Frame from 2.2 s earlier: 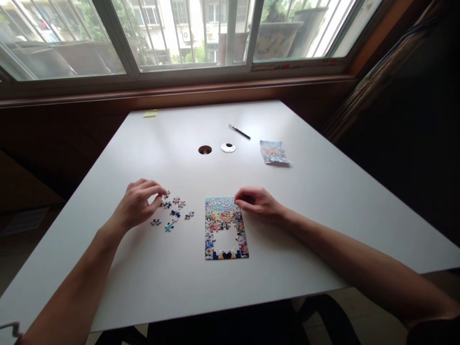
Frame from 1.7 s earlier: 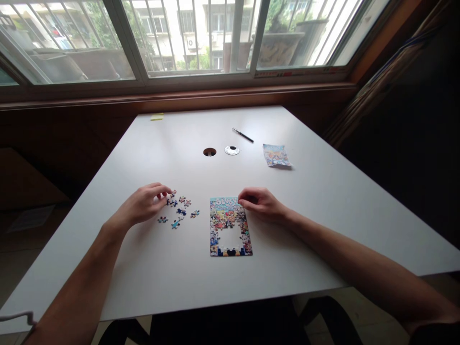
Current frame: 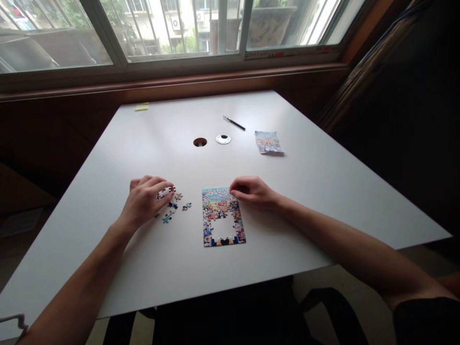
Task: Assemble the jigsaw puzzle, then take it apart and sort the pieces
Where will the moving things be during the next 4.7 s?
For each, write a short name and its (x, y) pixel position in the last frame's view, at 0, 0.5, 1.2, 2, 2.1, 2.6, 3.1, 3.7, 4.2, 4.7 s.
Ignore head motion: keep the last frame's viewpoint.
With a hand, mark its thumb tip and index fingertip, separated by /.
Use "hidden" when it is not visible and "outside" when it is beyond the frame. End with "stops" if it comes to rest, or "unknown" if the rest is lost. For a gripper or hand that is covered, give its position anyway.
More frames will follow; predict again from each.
multicolored jigsaw piece: (178, 196) (178, 196) (178, 196) (180, 197) (179, 196) (189, 193) (223, 210) (222, 212) (217, 213) (224, 215)
left hand: (174, 193)/(173, 189) (164, 186)/(167, 186) (150, 189)/(163, 187) (176, 198)/(181, 197) (177, 197)/(181, 196) (182, 196)/(185, 194) (213, 217)/(222, 211) (216, 216)/(222, 211) (210, 216)/(216, 210) (216, 229)/(223, 220)
right hand: (233, 194)/(232, 196) (234, 194)/(234, 196) (234, 194)/(234, 196) (234, 194)/(234, 197) (234, 195)/(234, 197) (234, 194)/(234, 196) (224, 220)/(224, 209) (225, 217)/(225, 213) (234, 203)/(236, 200) (235, 217)/(235, 213)

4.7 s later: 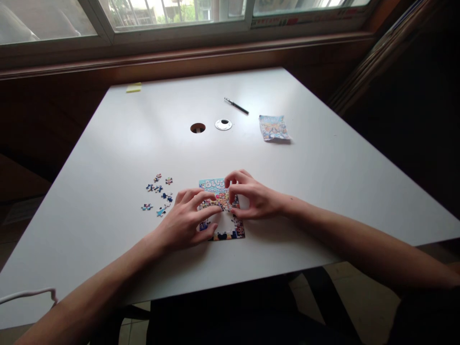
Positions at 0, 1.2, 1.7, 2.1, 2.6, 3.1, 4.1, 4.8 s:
left hand: (213, 223)/(221, 212) (213, 224)/(221, 212) (217, 232)/(227, 209) (219, 235)/(228, 207) (137, 173)/(142, 175) (149, 180)/(153, 183) (147, 184)/(153, 186) (156, 178)/(161, 177)
right hand: (234, 210)/(234, 206) (233, 210)/(233, 204) (231, 204)/(232, 201) (230, 203)/(228, 197) (234, 189)/(236, 188) stops

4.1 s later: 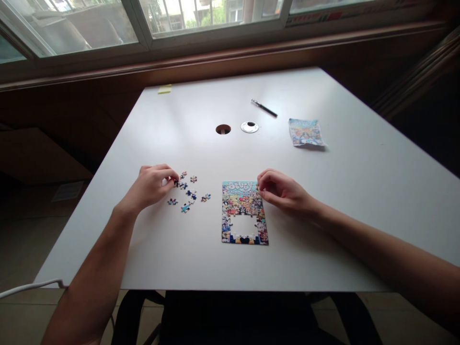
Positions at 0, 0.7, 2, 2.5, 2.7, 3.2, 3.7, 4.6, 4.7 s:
dark and red jigsaw piece: (183, 174) (184, 173) (228, 203) (238, 210) (238, 211) (239, 218) stops
left hand: (174, 180)/(178, 183) (182, 175)/(186, 174) (225, 210)/(225, 204) (232, 220)/(235, 212) (232, 219)/(234, 210) (218, 211)/(225, 215) (218, 214)/(226, 216) (221, 225)/(233, 223) (221, 225)/(232, 223)
right hand: (261, 194)/(263, 192) (261, 195)/(262, 193) (252, 206)/(253, 205) (245, 212)/(246, 211) (245, 212)/(247, 214) (244, 216)/(244, 218) (242, 217)/(243, 217) stops

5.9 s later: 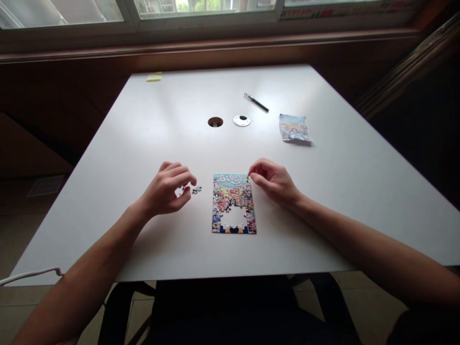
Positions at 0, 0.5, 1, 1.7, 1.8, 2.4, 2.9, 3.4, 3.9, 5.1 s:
pinkish jigsaw piece: (184, 171) (184, 171) (184, 171) (185, 171) (185, 171) (185, 172) (185, 172) (206, 183) (229, 207) (231, 206)
left hand: (186, 187)/(192, 188) (170, 177)/(177, 179) (167, 177)/(174, 179) (183, 173)/(184, 172) (183, 172)/(184, 173) (183, 173)/(184, 175) (183, 176)/(186, 172) (201, 189)/(208, 189) (222, 214)/(230, 211) (220, 218)/(230, 208)
right hand: (252, 175)/(250, 178) (253, 177)/(251, 178) (252, 177)/(251, 178) (252, 178)/(250, 179) (252, 178)/(250, 178) (252, 179)/(249, 179) (252, 179)/(249, 179) (249, 185)/(247, 185) (233, 211)/(231, 205) (239, 211)/(237, 206)

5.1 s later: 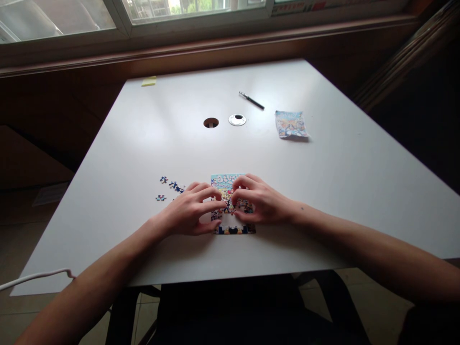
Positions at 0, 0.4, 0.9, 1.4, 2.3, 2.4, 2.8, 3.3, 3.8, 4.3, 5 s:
blue and tan jigsaw piece: (194, 192) (194, 192) (194, 192) (194, 192) (194, 192) (194, 192) (194, 192) (194, 192) (205, 195) (228, 202) (241, 211)
left hand: (218, 219)/(228, 209) (217, 226)/(233, 213) (218, 227)/(231, 212) (220, 228)/(230, 212) (174, 183)/(178, 188) (170, 181)/(178, 183) (159, 173)/(168, 176) (179, 185)/(182, 184) (199, 194)/(201, 195) (223, 206)/(230, 204) (233, 210)/(244, 209)
right hand: (237, 211)/(235, 206) (240, 206)/(237, 208) (238, 208)/(236, 210) (237, 208)/(236, 211) (249, 178)/(251, 178) (249, 180)/(251, 179) (249, 180)/(251, 179) (248, 180)/(251, 179) (248, 182)/(249, 181) (245, 182)/(246, 183) (242, 185)/(243, 185)

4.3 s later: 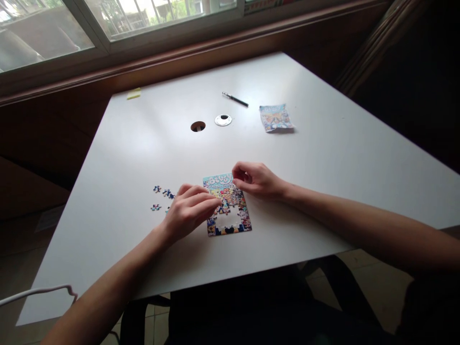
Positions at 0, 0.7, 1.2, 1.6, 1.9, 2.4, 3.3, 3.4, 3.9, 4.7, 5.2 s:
blue and tan jigsaw piece: (221, 203) (235, 210) stops
left hand: (216, 207)/(222, 205) (227, 210)/(237, 208) (227, 211)/(236, 210) (220, 211)/(230, 211) (222, 215)/(233, 212) (221, 215)/(233, 211) (223, 218)/(234, 213) (223, 218)/(234, 214) (215, 211)/(222, 202) (156, 180)/(158, 180) (154, 182)/(144, 193)

